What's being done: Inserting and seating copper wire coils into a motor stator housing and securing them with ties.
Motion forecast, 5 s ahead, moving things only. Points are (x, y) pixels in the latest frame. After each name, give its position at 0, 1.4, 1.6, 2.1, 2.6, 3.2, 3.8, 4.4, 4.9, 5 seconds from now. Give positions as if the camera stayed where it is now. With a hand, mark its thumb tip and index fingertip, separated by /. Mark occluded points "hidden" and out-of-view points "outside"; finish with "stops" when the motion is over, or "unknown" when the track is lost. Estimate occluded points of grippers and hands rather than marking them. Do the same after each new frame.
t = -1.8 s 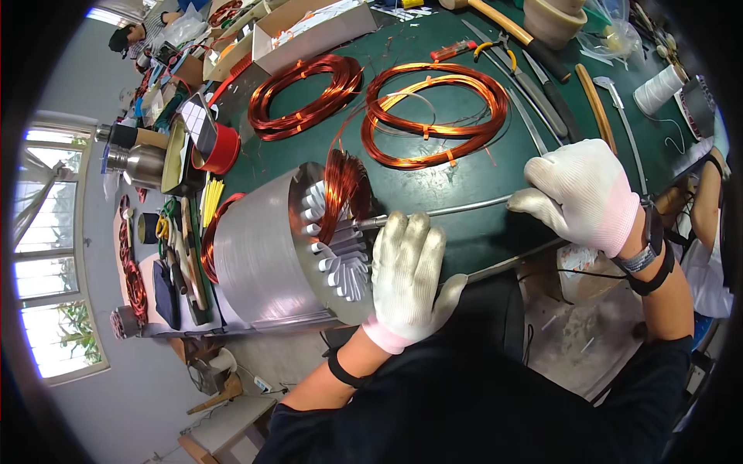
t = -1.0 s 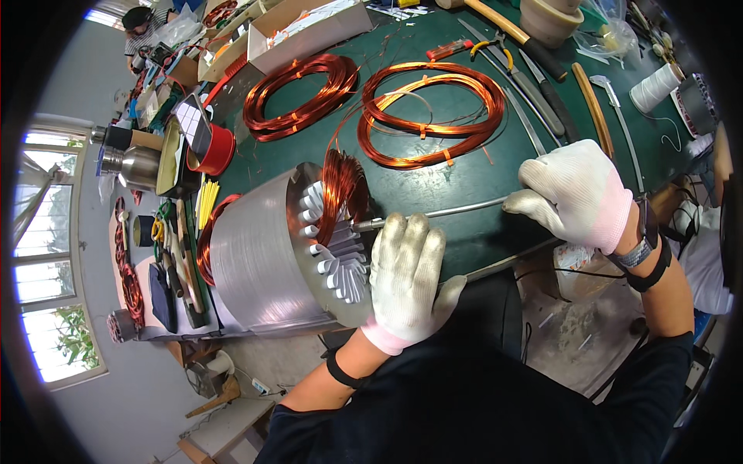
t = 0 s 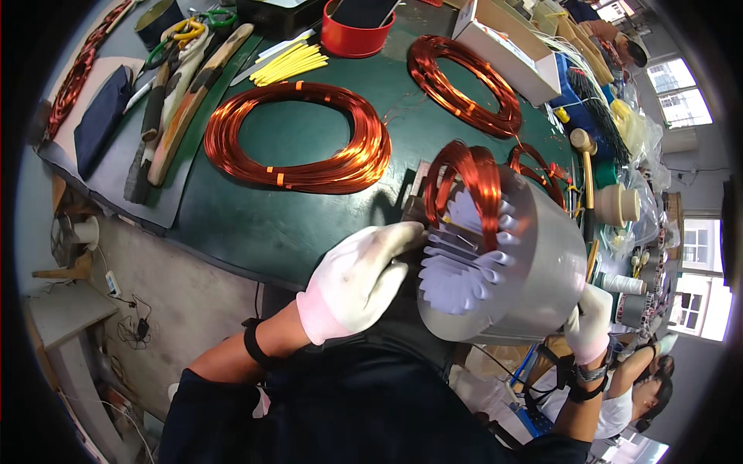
steel rod tool with black handle: hidden (514, 258) (523, 261) (550, 277) (550, 277) hidden hidden (548, 281) (628, 283) (647, 267)
yellow slot wedge strip: hidden hidden hidden (504, 365) (374, 278) (417, 222) (423, 214) (425, 214) (442, 219) (438, 220)
left hand: (392, 264)/(414, 227) (257, 48)/(251, 47) (252, 44)/(245, 46) (493, 354)/(531, 359) (332, 271)/(337, 266) (375, 210)/(373, 213) (394, 200)/(378, 193) (417, 203)/(378, 197) (412, 205)/(389, 207) (408, 206)/(384, 209)
right hand: (558, 295)/(565, 295) (535, 296)/(554, 286) (533, 303)/(554, 293) (552, 394)/(577, 382) (556, 349)/(572, 328) (547, 294)/(558, 289) (547, 279)/(558, 280) (559, 293)/(570, 295) (601, 303)/(590, 307) (616, 281)/(601, 281)

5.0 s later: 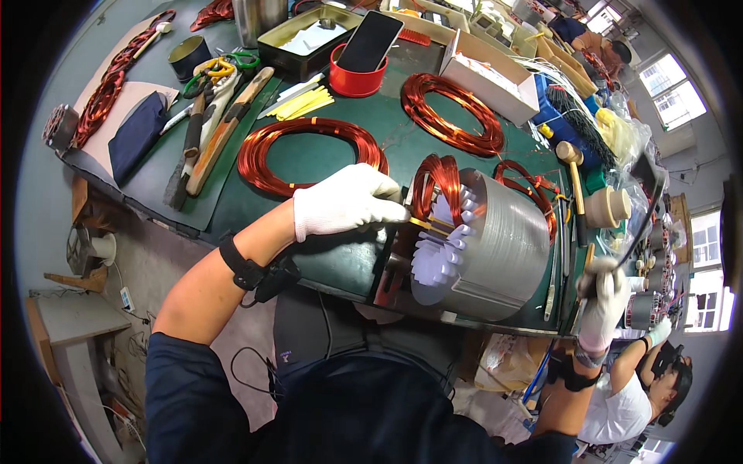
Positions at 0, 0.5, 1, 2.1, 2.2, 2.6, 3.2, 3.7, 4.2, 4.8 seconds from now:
steel rod tool with black handle: (630, 249) (618, 153) (579, 253) (567, 269) (567, 269) (567, 269) (567, 269) (567, 269) hidden hidden
yellow slot wedge strip: (427, 226) (448, 234) hidden hidden hidden hidden hidden hidden hidden hidden
thick bundle of copper wire coils: (452, 115) (452, 115) (452, 115) (438, 118) (439, 121) (458, 54) (649, 39) (655, 242) (657, 284) (647, 342)
double-loop copper wire coil: (526, 195) (526, 195) (526, 195) (521, 219) (521, 221) (491, 166) (536, 175) (536, 175) hidden hidden
left hand: (401, 215)/(383, 220) (429, 232)/(405, 241) (362, 167)/(347, 182) (409, 90)/(399, 79) (408, 89)/(400, 82) (397, 1)/outside unknown
right hand: (601, 267)/(587, 271) (561, 174)/(552, 164) (581, 259)/(572, 260) (531, 261)/(534, 259) (530, 261)/(531, 259) (506, 198)/(505, 197) (693, 221)/(721, 210) (656, 263)/(667, 222) (669, 283)/(664, 246) (639, 355)/(630, 329)

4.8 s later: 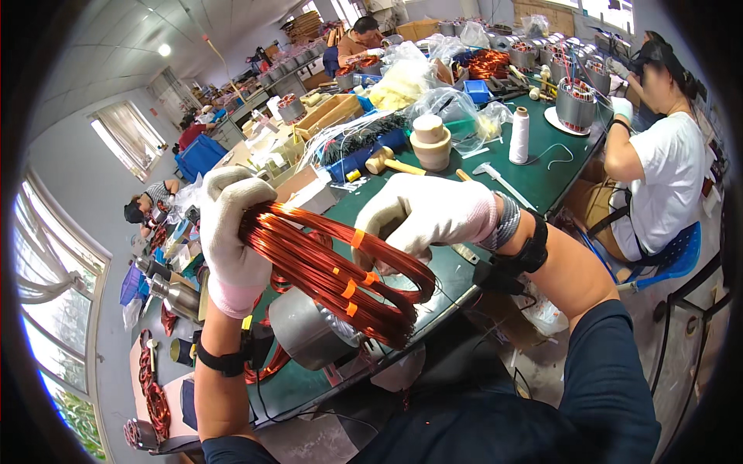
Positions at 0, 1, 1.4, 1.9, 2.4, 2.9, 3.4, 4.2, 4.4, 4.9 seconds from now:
thick bundle of copper wire coils: (337, 273) (329, 280) (338, 296) (344, 298) (323, 284) (309, 260) (321, 262) (405, 258) (387, 251) (374, 250)
left hand: (278, 212)/(268, 193) (261, 226)/(262, 205) (271, 233)/(266, 215) (282, 238)/(270, 222) (252, 236)/(249, 217) (215, 232)/(220, 198) (240, 222)/(242, 201) (227, 307)/(223, 289) (258, 366)/(257, 360) (285, 373)/(278, 366)
right hand: (382, 265)/(361, 265) (389, 247)/(384, 239) (429, 213)/(420, 196) (437, 214)/(422, 195) (458, 210)/(447, 205) (449, 265)/(433, 251) (447, 246)/(428, 182) (413, 228)/(396, 221) (381, 219)/(375, 216) (368, 223)/(361, 217)

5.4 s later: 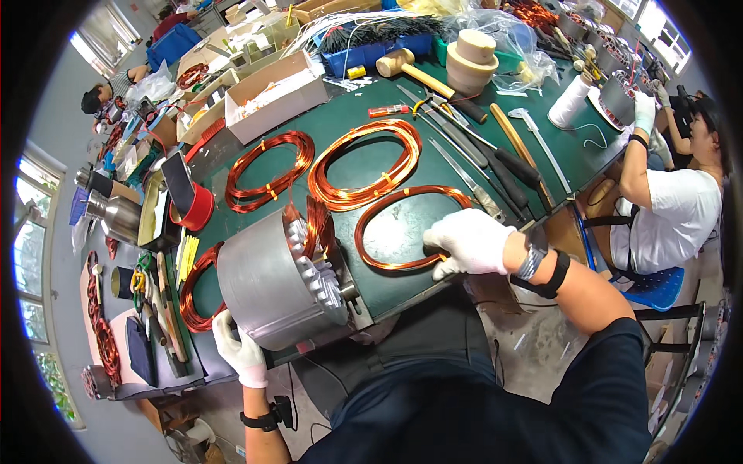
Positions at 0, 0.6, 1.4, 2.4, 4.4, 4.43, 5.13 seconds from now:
thin copper wire coil: (416, 229) (428, 240) stops
copper wire coil with orange tape: hidden hidden (422, 223) (407, 233) (446, 216) (446, 214) (439, 228)
gray metal stator housing: (277, 280) (270, 283) (266, 254) stops
left hand: (243, 318)/(234, 310) (242, 324)/(223, 312) (407, 314)/(383, 284) (388, 316)/(347, 273) (349, 225)/(385, 266) (352, 230)/(393, 267) (388, 281)/(404, 290)
right hand: (439, 270)/(437, 248) (369, 126)/(366, 125) (461, 189)/(450, 174) (443, 209)/(429, 199) (405, 258)/(389, 198) (405, 257)/(391, 199) (441, 261)/(428, 248)

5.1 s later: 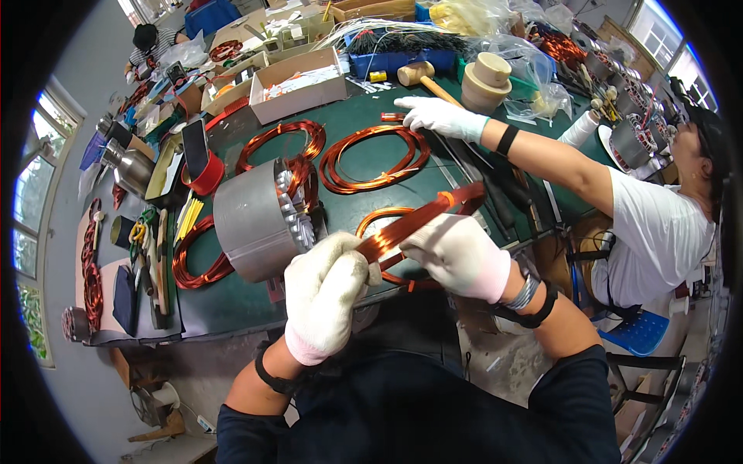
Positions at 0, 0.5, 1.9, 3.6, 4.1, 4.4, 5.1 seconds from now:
copper wire coil with orange tape: (416, 226) (406, 213) (374, 205) (378, 192) (388, 209) (391, 233) (398, 206)
flat metal blade with pale handle: (469, 210) (469, 210) (460, 183) (480, 159) stops
left hand: (357, 260)/(371, 272) (348, 233)/(361, 252) (269, 228)/(306, 245) (306, 200)/(300, 183) (312, 209)/(306, 175) (332, 221)/(334, 240) (303, 222)/(302, 222)
right hand: (416, 260)/(406, 246) (413, 261)/(402, 243) (476, 215)/(463, 199) (341, 247)/(337, 227) (345, 252)/(350, 240) (348, 285)/(346, 273) (351, 252)/(337, 174)

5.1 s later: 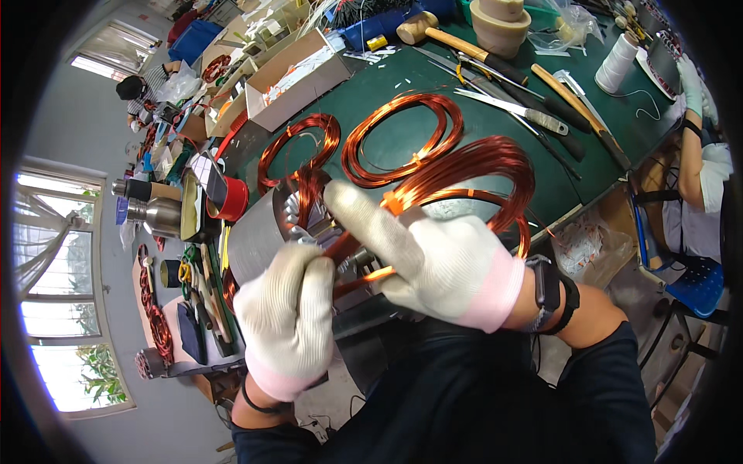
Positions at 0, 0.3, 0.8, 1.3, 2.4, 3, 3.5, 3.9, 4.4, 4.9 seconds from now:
copper wire coil with orange tape: (430, 211) (417, 206) (411, 191) (408, 194) (416, 196) (410, 194) (399, 201) (406, 232) (387, 203) (352, 208)
gray metal stator housing: (269, 238) (269, 238) (286, 285) (283, 292) (279, 293) (282, 289) (286, 294) (285, 299) (289, 287) (295, 268)
left hand: (318, 262)/(318, 259) (235, 339)/(239, 302) (307, 344)/(288, 312) (301, 353)/(286, 324) (298, 347)/(289, 333) (285, 328)/(277, 303) (276, 307)/(272, 283) (269, 324)/(271, 300) (278, 275)/(287, 256) (280, 290)/(250, 260)
right hand: (387, 271)/(340, 196) (395, 246)/(367, 182) (399, 237)/(379, 168) (396, 238)/(377, 169) (404, 239)/(387, 169) (393, 239)/(377, 170) (383, 228)/(368, 177) (380, 238)/(359, 188) (360, 236)/(323, 202) (378, 257)/(368, 247)

